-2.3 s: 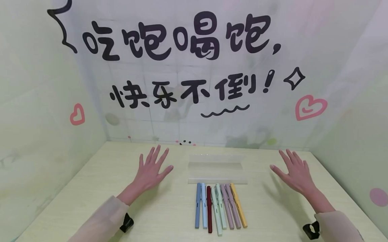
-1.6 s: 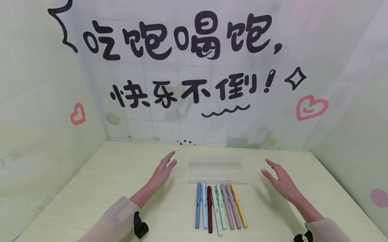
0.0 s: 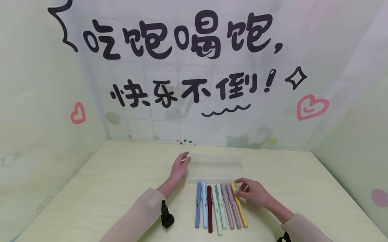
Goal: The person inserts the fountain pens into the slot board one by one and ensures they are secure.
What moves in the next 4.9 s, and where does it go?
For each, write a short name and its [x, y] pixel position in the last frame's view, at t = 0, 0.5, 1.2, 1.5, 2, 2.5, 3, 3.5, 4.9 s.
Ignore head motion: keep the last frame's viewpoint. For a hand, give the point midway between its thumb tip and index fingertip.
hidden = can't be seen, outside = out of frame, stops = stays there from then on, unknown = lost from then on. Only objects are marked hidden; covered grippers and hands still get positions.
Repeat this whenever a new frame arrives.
yellow fountain pen: [239, 204] [241, 205] [245, 208] [246, 202] [245, 187] [248, 172] [248, 161] [248, 159] [244, 162]
right hand: [229, 187] [229, 188] [231, 189] [233, 183] [238, 167] [243, 153] [244, 145] [244, 144] [237, 147]

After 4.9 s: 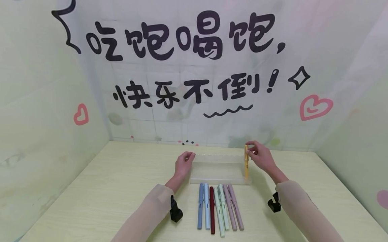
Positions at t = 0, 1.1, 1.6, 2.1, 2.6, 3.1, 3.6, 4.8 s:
right hand: [240, 147] [246, 147] [241, 155] [233, 172] [228, 184] [224, 189] stops

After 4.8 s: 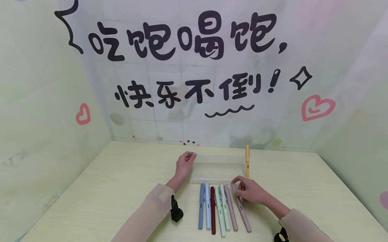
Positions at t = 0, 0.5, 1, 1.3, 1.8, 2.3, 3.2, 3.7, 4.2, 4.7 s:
mauve fountain pen: [241, 208] [240, 201] [240, 190] [242, 183] [244, 172] [246, 163] [243, 160] stops
right hand: [228, 188] [229, 181] [232, 172] [234, 165] [237, 155] [240, 147] [238, 147] stops

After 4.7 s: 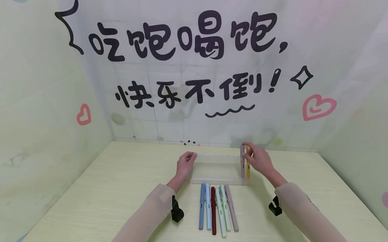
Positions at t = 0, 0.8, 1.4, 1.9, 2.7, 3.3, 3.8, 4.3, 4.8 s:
right hand: [236, 149] [237, 149] [235, 158] [229, 177] [220, 189] [221, 190] [222, 190] [223, 187] [224, 182]

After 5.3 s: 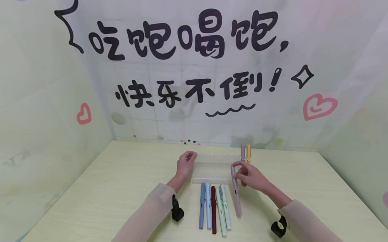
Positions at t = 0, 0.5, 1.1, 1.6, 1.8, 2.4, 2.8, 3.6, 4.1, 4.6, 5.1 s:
mauve fountain pen: [236, 191] [239, 182] [243, 169] [243, 163] [242, 159] [239, 160] stops
right hand: [228, 171] [232, 163] [236, 151] [237, 145] [238, 143] [235, 146] [233, 148] stops

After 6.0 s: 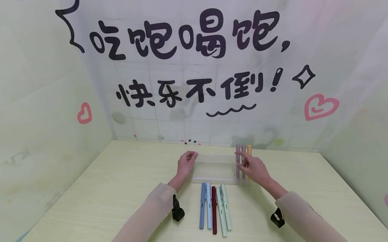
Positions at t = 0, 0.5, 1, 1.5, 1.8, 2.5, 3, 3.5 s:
right hand: [230, 159] [226, 169] [222, 178] [218, 185] [216, 188] [216, 192] [217, 192] [218, 187]

